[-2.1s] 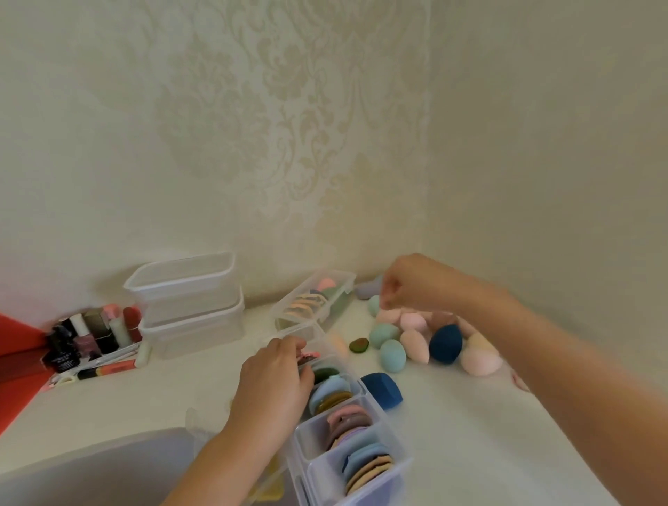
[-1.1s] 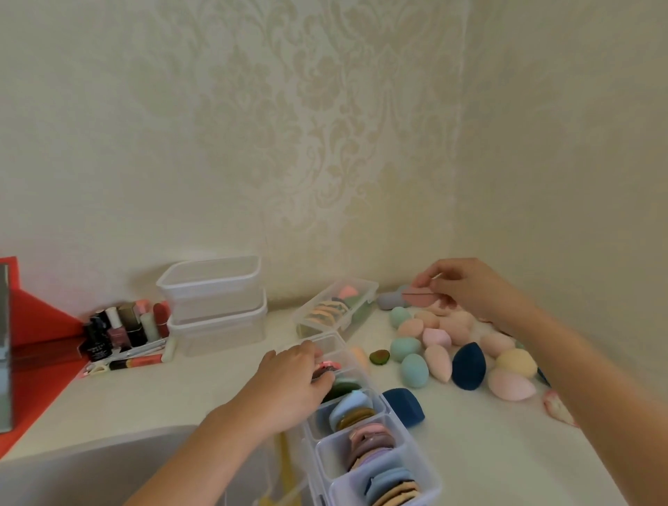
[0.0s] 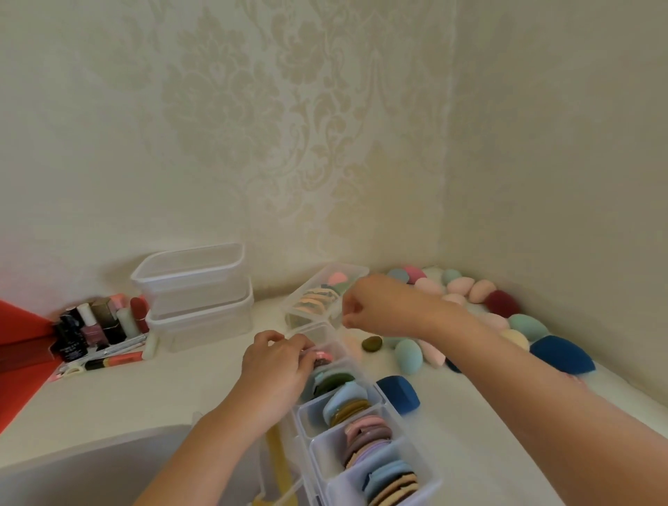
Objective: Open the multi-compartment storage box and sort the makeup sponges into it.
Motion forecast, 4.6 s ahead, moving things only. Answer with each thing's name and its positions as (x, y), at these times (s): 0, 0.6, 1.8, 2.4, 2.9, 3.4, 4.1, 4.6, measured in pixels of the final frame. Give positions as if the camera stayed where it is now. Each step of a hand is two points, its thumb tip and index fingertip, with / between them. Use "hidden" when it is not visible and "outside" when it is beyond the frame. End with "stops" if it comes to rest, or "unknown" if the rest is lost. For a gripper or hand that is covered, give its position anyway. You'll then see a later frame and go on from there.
pink and white marbled puff: (569, 390) (577, 390) (555, 382) (491, 360) (383, 303) (293, 317) (302, 331) (308, 341)
right hand: (344, 315)/(351, 326) (523, 393)/(560, 371) (520, 371)/(540, 355) (497, 359)/(502, 341) (369, 299)/(387, 307) (300, 306)/(285, 300) (308, 334)/(305, 333) (329, 304)/(320, 306)

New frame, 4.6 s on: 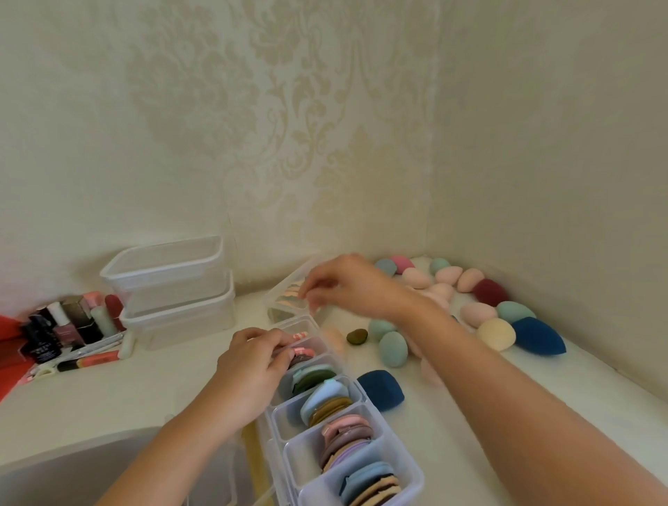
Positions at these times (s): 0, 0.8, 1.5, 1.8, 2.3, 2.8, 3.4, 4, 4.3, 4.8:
clear multi-compartment box with yellow handle: (336, 423) (336, 423) (336, 423) (336, 423) (336, 423) (336, 423) (336, 423) (325, 423) (301, 422) (304, 381)
small olive green puff: (357, 336) (353, 338) (343, 319) (313, 299) (251, 330) (258, 346) hidden hidden hidden hidden
navy angled makeup sponge: (381, 389) (381, 389) (381, 389) (381, 389) (381, 389) (381, 389) (381, 389) (381, 389) (369, 389) (347, 346)
left hand: (290, 343)/(298, 334) (288, 333)/(298, 324) (292, 332)/(285, 326) (289, 335)/(287, 327) (242, 342)/(256, 342) (242, 337)/(257, 334) (258, 343)/(268, 331) (247, 353)/(257, 368) (223, 351)/(227, 373) (228, 328)/(238, 337)
right hand: (309, 298)/(299, 300) (354, 326)/(343, 321) (340, 318)/(335, 313) (315, 300)/(310, 291) (252, 336)/(259, 323) (259, 346)/(255, 339) (271, 344)/(260, 353) (358, 357)/(345, 351) (378, 415)/(353, 380) (359, 291)/(368, 297)

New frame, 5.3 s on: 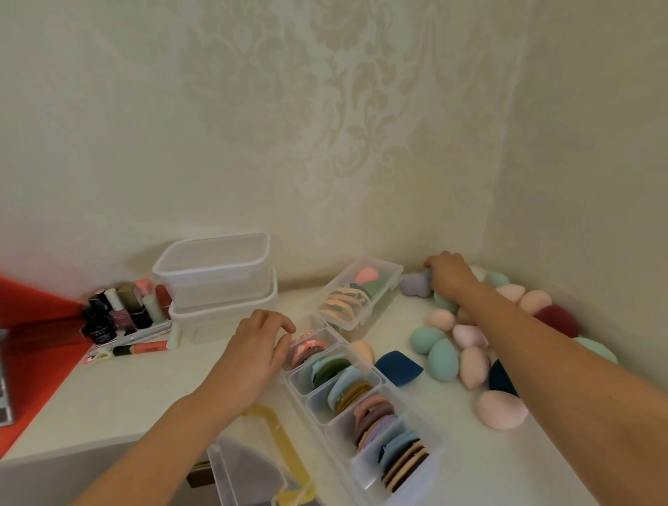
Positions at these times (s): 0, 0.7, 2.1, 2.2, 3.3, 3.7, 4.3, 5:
blue-grey flat puff: (429, 274) (309, 298) hidden hidden hidden hidden hidden hidden
left hand: (287, 328)/(295, 322) (326, 341)/(287, 365) (320, 342)/(307, 341) (324, 344)/(304, 342) (326, 329)/(311, 331) (340, 331)/(340, 317) (367, 339)/(365, 323) (243, 361)/(223, 346)
right hand: (436, 276)/(428, 267) (317, 295)/(310, 287) (309, 311)/(315, 321) (310, 306)/(317, 316) (409, 361)/(401, 337) (542, 299)/(551, 282) (489, 314)/(487, 302) (385, 385)/(385, 384)

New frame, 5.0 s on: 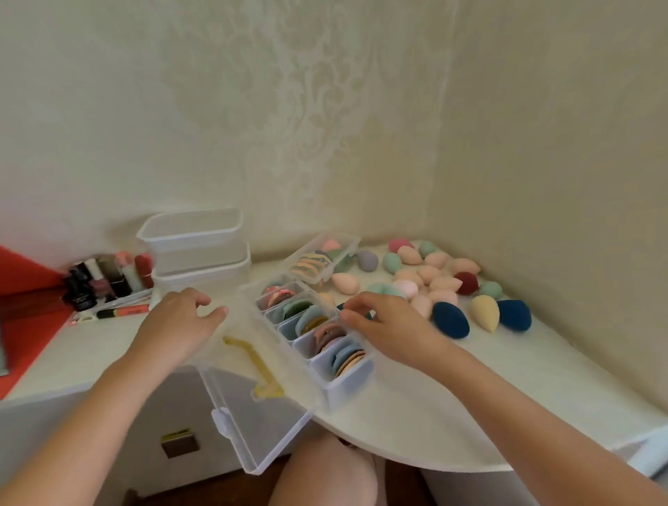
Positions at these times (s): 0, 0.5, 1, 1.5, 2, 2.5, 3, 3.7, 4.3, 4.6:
clear multi-compartment box with yellow handle: (311, 334) (297, 347) (237, 354) (229, 325) (220, 339) (213, 340) (227, 292) (255, 186) (324, 188) (393, 172)
small clear lidded box of puffs: (320, 259) (320, 259) (320, 259) (320, 259) (320, 259) (320, 259) (320, 259) (321, 247) (331, 201) (331, 201)
left hand: (226, 305)/(206, 297) (207, 368)/(221, 356) (151, 284)/(176, 278) (211, 267)/(234, 237) (235, 360)/(228, 286) (196, 377)/(191, 293) (208, 335)/(199, 260) (252, 204)/(221, 159) (320, 207)/(292, 167) (390, 202)/(355, 165)
right hand: (339, 309)/(340, 314) (337, 323)/(330, 337) (308, 367)/(302, 367) (296, 333)/(312, 265) (272, 335)/(256, 290) (272, 320)/(254, 290) (311, 242)/(305, 220) (352, 267)/(319, 238) (379, 228)/(383, 228) (395, 258)/(396, 259)

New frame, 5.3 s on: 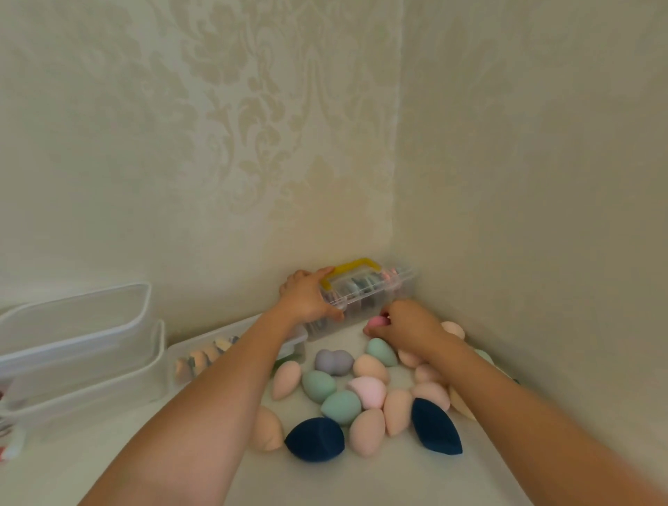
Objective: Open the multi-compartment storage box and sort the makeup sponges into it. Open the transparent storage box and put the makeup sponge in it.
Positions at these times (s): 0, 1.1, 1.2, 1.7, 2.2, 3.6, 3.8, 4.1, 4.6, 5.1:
small clear lidded box of puffs: (230, 357) (310, 270) (335, 271) (367, 262) stops
transparent box with white-rimmed lid: (75, 336) (75, 336) (75, 336) (75, 336) (75, 336) (170, 445) (177, 438) (182, 439) (176, 444) (181, 456)
left hand: (345, 316)/(332, 265) (306, 291)/(302, 224) (335, 290)/(332, 230) (339, 277)/(307, 244) (300, 283)/(299, 270) (208, 456)/(211, 423) (209, 474)/(208, 450) (186, 487)/(212, 461) (209, 447)/(205, 443) (156, 287)/(148, 277)
right hand: (366, 327)/(384, 326) (446, 309)/(424, 305) (431, 312)/(421, 314) (417, 323)/(413, 324) (397, 314)/(387, 306) (236, 489)/(253, 380) (224, 471)/(273, 424) (233, 463)/(268, 415) (235, 462)/(259, 388) (245, 462)/(261, 440)

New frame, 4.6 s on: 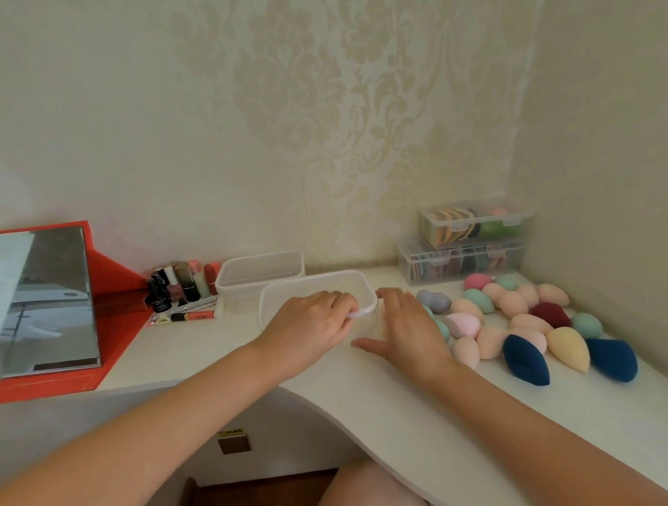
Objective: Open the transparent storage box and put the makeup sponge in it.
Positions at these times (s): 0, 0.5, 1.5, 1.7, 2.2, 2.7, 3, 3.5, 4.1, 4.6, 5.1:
transparent box with white-rimmed lid: (317, 323) (318, 334) (335, 338) (335, 342) (327, 352) stops
mint green egg sponge: (441, 330) (438, 332) (432, 337) (433, 338) (310, 309) (284, 347) (282, 352) (290, 352) (291, 349) (291, 347) hidden
mint green egg sponge: (417, 315) (417, 315) (417, 315) (417, 315) (417, 315) (417, 315) (417, 315) (417, 315) (418, 298) (309, 354) (300, 359)
left hand: (348, 315)/(342, 316) (315, 214)/(309, 207) (325, 341)/(325, 344) (329, 357)/(322, 367) (303, 353)/(302, 386) (279, 334)/(267, 310) (287, 338)/(292, 317) (288, 344)/(299, 336) (292, 347)/(292, 329) (288, 339)/(289, 339) (293, 328)/(304, 339)
right hand: (355, 344)/(374, 300) (363, 343)/(374, 333) (416, 335)/(425, 321) (423, 329)/(426, 329) (303, 307)/(307, 299) (280, 344)/(286, 331) (284, 348)/(287, 343) (408, 290)/(419, 291) (414, 294)/(426, 296) (321, 356)/(311, 347) (308, 363)/(300, 350)

